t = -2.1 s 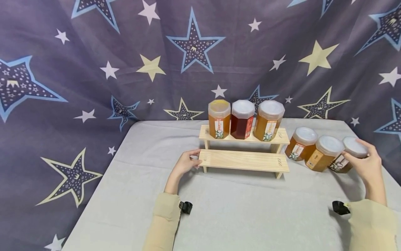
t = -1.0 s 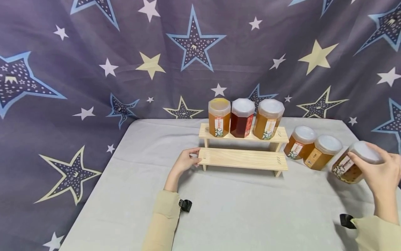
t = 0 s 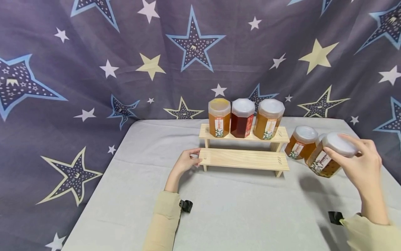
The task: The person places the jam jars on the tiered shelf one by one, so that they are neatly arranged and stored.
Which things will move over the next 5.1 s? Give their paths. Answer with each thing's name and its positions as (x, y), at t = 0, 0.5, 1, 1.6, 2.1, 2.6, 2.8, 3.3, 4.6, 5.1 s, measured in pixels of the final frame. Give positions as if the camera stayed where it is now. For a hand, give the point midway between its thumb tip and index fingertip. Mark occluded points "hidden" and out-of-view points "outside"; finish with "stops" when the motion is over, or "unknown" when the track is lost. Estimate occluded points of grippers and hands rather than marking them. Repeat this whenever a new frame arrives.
dark brown jam jar with white label: (331, 155) (305, 148) (274, 146) (247, 144) (231, 146) (222, 146) (220, 146) stops
right hand: (328, 142) (300, 138) (269, 136) (239, 135) (223, 137) (214, 138) (211, 139) (209, 141) (225, 140) (251, 137)

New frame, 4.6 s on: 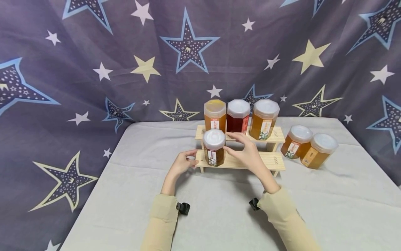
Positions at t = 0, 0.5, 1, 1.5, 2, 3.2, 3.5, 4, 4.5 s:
right hand: (221, 141) (247, 138) (269, 136) (292, 135) (305, 137) (315, 140) stops

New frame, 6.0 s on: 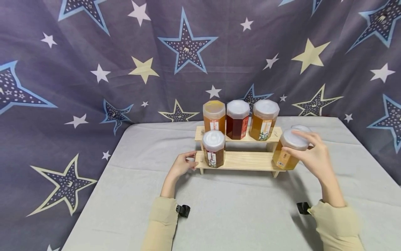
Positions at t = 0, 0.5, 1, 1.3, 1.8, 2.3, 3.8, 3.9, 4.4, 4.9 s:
golden jam jar with orange label: (289, 151) (276, 150) (261, 149) (253, 149) (244, 149) (239, 149) stops
right hand: (284, 139) (270, 142) (254, 142) (246, 142) (235, 142) (231, 143) (256, 140) (263, 140) (288, 134) (292, 132)

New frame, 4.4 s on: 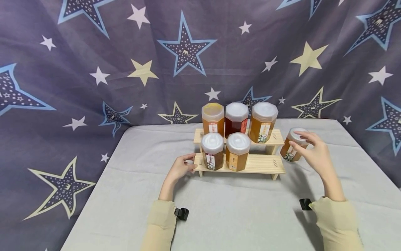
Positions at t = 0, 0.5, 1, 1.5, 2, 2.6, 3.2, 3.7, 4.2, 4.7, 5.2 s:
amber jam jar with white label: (295, 145) (295, 145) (295, 145) (295, 145) (294, 145) (295, 145) (298, 147) (297, 145) (297, 146) (291, 149) (278, 151)
right hand: (287, 136) (291, 134) (292, 134) (291, 133) (290, 135) (290, 136) (294, 136) (293, 135) (292, 136) (287, 140) (273, 142)

